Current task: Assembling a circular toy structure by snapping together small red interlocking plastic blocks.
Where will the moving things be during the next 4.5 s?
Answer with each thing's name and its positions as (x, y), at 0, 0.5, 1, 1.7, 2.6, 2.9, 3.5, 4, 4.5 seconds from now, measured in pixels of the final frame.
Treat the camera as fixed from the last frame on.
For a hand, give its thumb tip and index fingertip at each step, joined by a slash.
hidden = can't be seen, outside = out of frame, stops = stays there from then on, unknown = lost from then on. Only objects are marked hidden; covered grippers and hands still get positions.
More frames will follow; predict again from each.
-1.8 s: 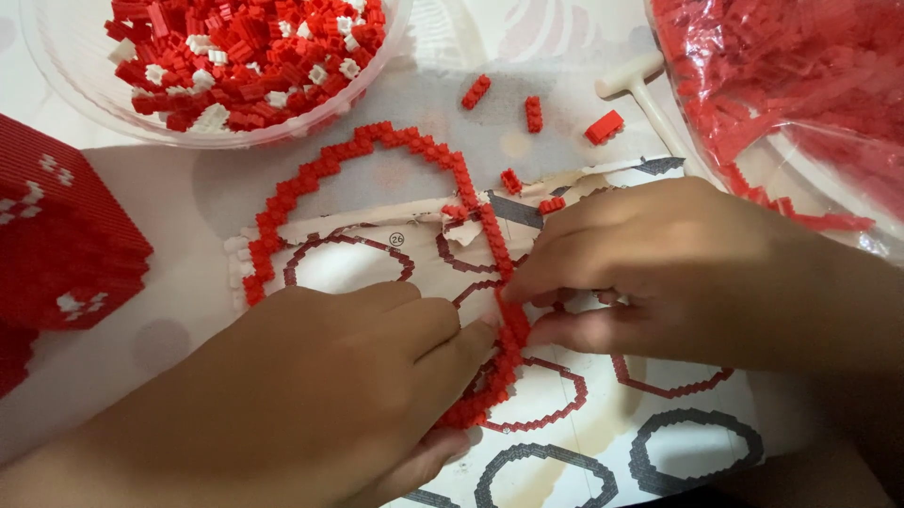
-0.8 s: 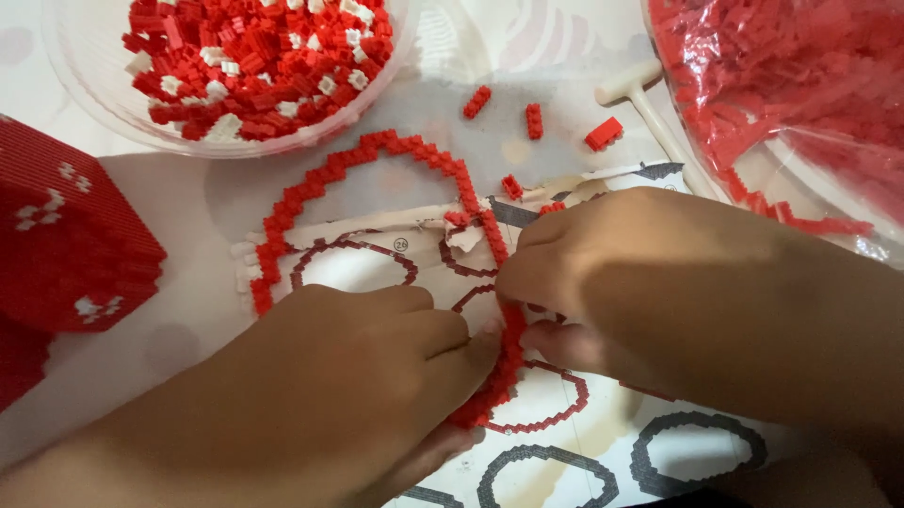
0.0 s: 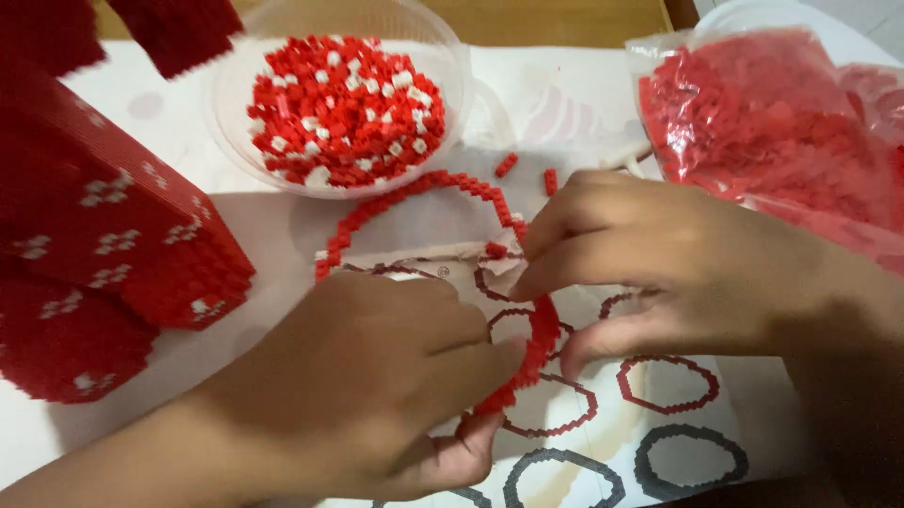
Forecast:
red block ring: (435, 294) (447, 298) (451, 308) (460, 316) (439, 308) (438, 305) (451, 307) stops
long red brick: (607, 191) (607, 191) (607, 191) (607, 191) (607, 191) (606, 197) (523, 290) (516, 317) (597, 186)
long red brick: (610, 197) (610, 197) (610, 197) (610, 197) (610, 197) (608, 201) (523, 297) (512, 322) (506, 311)
left hand: (488, 398)/(487, 382) (469, 400)/(497, 330) (463, 420)/(492, 345) (501, 424)/(503, 396) (491, 443)/(449, 413) (490, 444)/(446, 417) (524, 326)/(519, 304) (506, 329)/(495, 336) (498, 323)/(489, 328)
right hand: (567, 372)/(514, 300) (550, 271)/(541, 251) (555, 326)/(536, 299) (552, 327)/(546, 321) (660, 185)/(632, 171) (622, 206)/(653, 228) (524, 321)/(527, 280) (527, 353)/(517, 312) (606, 195)/(612, 210)

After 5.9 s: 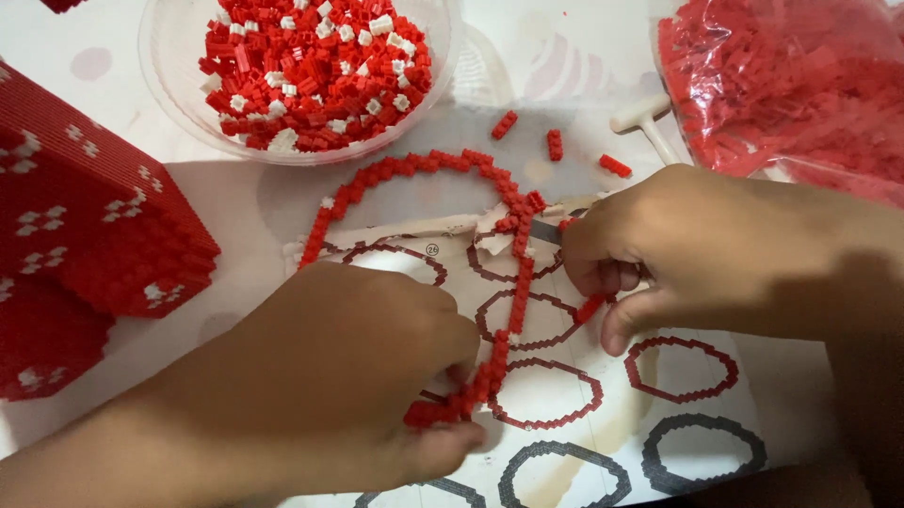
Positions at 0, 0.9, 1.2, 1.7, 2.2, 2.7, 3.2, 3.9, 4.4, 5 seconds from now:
red block ring: (412, 289) (418, 280) (426, 265) (472, 295) (409, 328) (414, 320) (406, 293) (400, 272) (417, 269) (421, 259)
long red brick: (590, 306) (644, 261) (634, 268) (671, 256) (662, 263) (656, 250) (640, 249) (582, 278) (507, 317) (435, 351)
left hand: (483, 444)/(427, 407) (485, 418)/(444, 373) (453, 390)/(469, 347) (510, 446)/(491, 423) (461, 483)/(448, 492) (392, 453)/(383, 437) (397, 425)/(360, 402) (409, 413)/(331, 397) (402, 398)/(390, 373) (401, 385)/(345, 388)
right hand: (610, 339)/(645, 302) (663, 283)/(635, 258) (646, 278)/(639, 268) (666, 270)/(683, 266) (659, 282)/(675, 269) (657, 275)/(670, 260) (654, 266)/(660, 255) (593, 293)/(582, 282) (522, 331)/(514, 318) (446, 359)/(435, 356)

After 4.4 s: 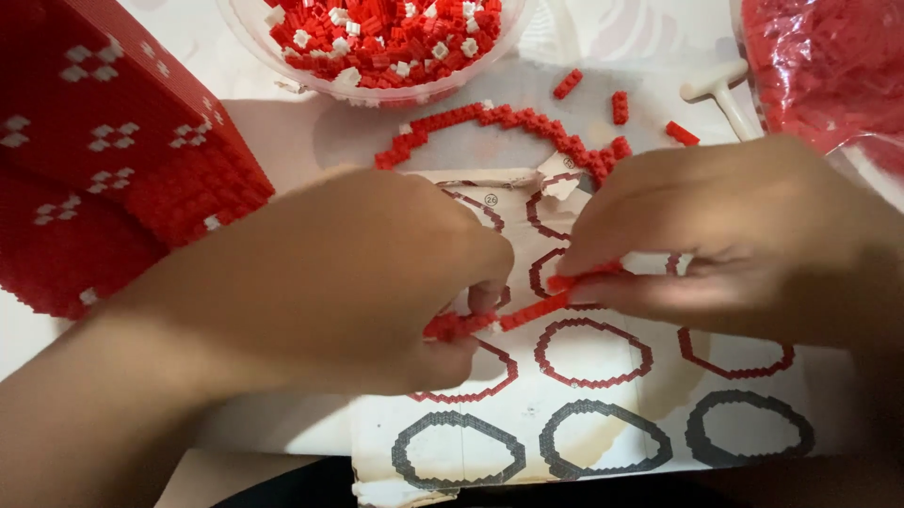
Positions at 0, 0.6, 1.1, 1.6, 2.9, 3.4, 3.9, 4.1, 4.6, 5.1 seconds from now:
red block ring: (483, 223) (489, 213) (492, 212) (493, 211) (512, 196) (545, 195) (554, 198) (561, 197) (556, 214) (529, 237)
long red brick: (568, 281) (495, 307) hidden hidden (518, 263) hidden hidden hidden hidden hidden
left hand: (461, 351)/(449, 326) (458, 339)/(406, 335) (452, 338)/(396, 331) (457, 340)/(407, 329) (469, 283)/(444, 289) (549, 256)/(536, 228) (553, 267)/(522, 246) (556, 267)/(514, 250) (558, 293)/(513, 266) (491, 338)/(448, 319)
right hand: (585, 295)/(575, 282) (507, 316)/(498, 311) (506, 318)/(499, 325) (511, 317)/(505, 327) (537, 301)/(527, 227) (559, 272)/(565, 208) (556, 280)/(568, 223) (555, 290)/(558, 233) (569, 301)/(580, 209) (671, 158)/(700, 159)

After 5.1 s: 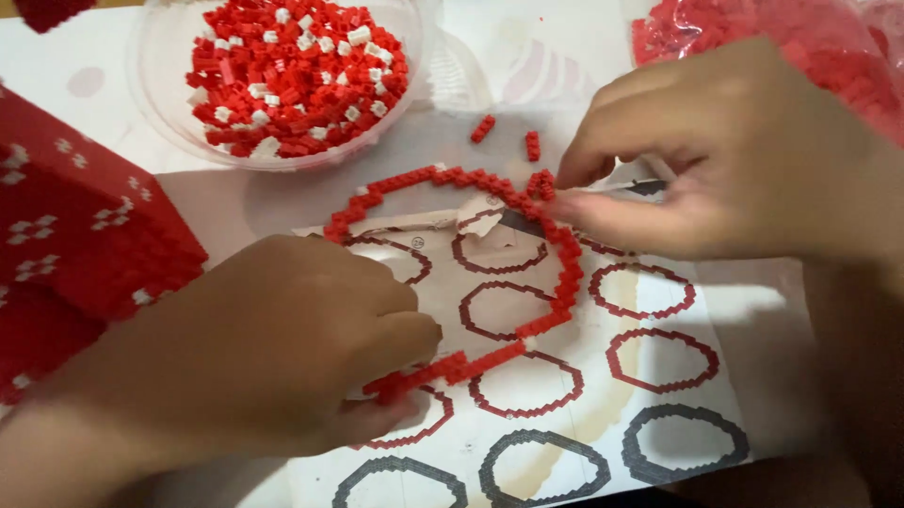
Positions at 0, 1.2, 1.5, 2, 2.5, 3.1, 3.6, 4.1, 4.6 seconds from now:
red block ring: (445, 282) (379, 299) (377, 299) (346, 300) (355, 297) (352, 297) stops
small red brick: hidden (542, 191) (542, 191) (542, 191) (542, 191) (542, 191) (542, 187) (542, 185) (577, 204)
left hand: (417, 384)/(371, 371) (358, 429)/(330, 413) (353, 429)/(328, 413) (340, 432)/(331, 407) (344, 431)/(321, 408) (337, 428)/(321, 397) (357, 415)/(305, 404) (361, 421)/(313, 403) (338, 416)/(313, 401)
right hand: (555, 201)/(583, 200) (593, 164)/(665, 211) (555, 275)/(679, 254) (561, 274)/(646, 273) (557, 215)/(589, 204) (622, 231)/(600, 220) (568, 186)/(573, 176) (561, 182)/(573, 178) (592, 210)/(620, 213)

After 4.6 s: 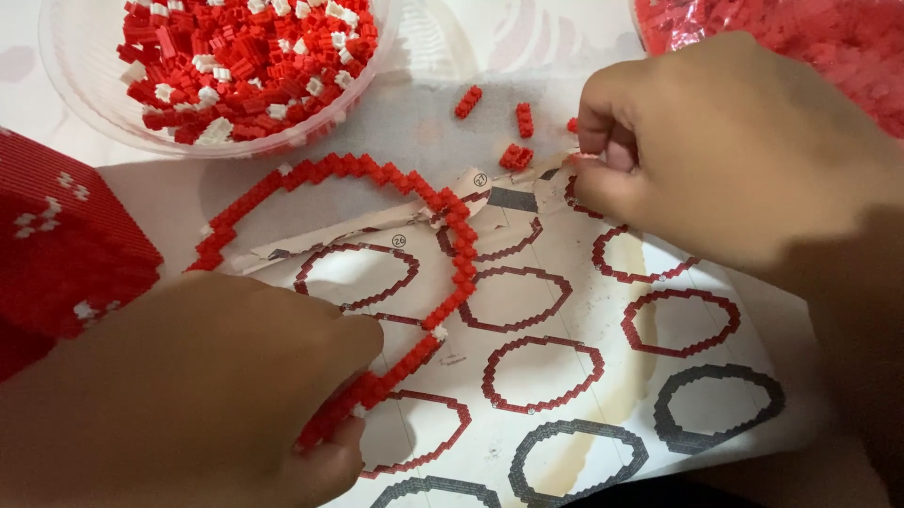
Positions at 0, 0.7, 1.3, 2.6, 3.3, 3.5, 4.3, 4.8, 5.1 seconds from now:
red block ring: (332, 291) (332, 290) (332, 289) (334, 290) (327, 279) (327, 280) (312, 294) stops
small red brick: (582, 158) (579, 163) (582, 229) (603, 273) hidden hidden (619, 170) stops
left hand: (335, 435)/(302, 422) (363, 430)/(305, 418) (362, 427)/(303, 414) (365, 435)/(304, 419) (364, 413)/(292, 399) (350, 432)/(296, 403) (330, 450)/(297, 401) (320, 441)/(290, 409) (334, 451)/(293, 395)
right hand: (587, 171)/(616, 173) (607, 169)/(622, 169) (621, 236)/(602, 237) (611, 286)/(578, 287) (612, 226)/(603, 219) (591, 299)/(671, 275) (636, 485)/(565, 311) (683, 448)/(566, 317) (671, 347)/(579, 311)

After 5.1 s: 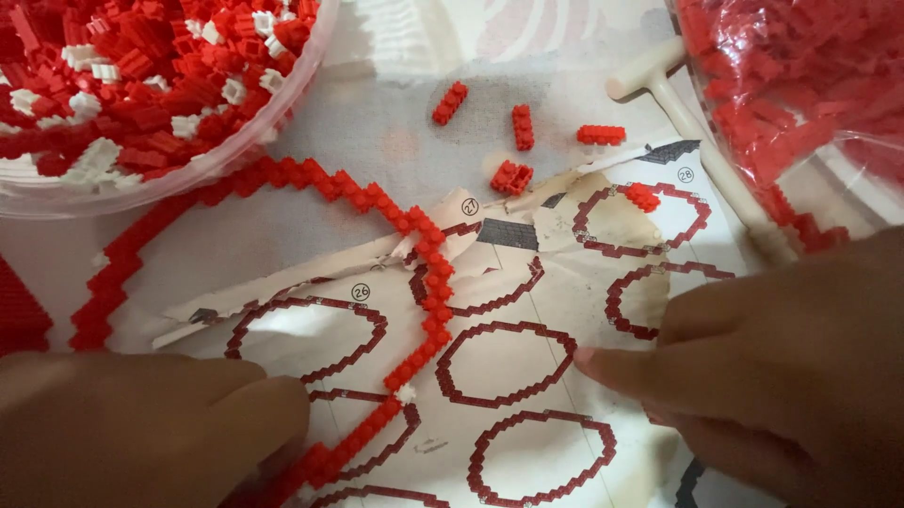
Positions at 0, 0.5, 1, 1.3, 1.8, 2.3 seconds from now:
left hand: outside/(243, 461) outside/(247, 466) outside/(245, 480) (271, 505)/(212, 484) (306, 499)/(223, 499) (296, 498)/(234, 491)
right hand: (691, 402)/(582, 353) (637, 345)/(568, 344) (636, 225)/(579, 215) (622, 175)/(608, 176) (639, 160)/(628, 140) (592, 237)/(570, 210)

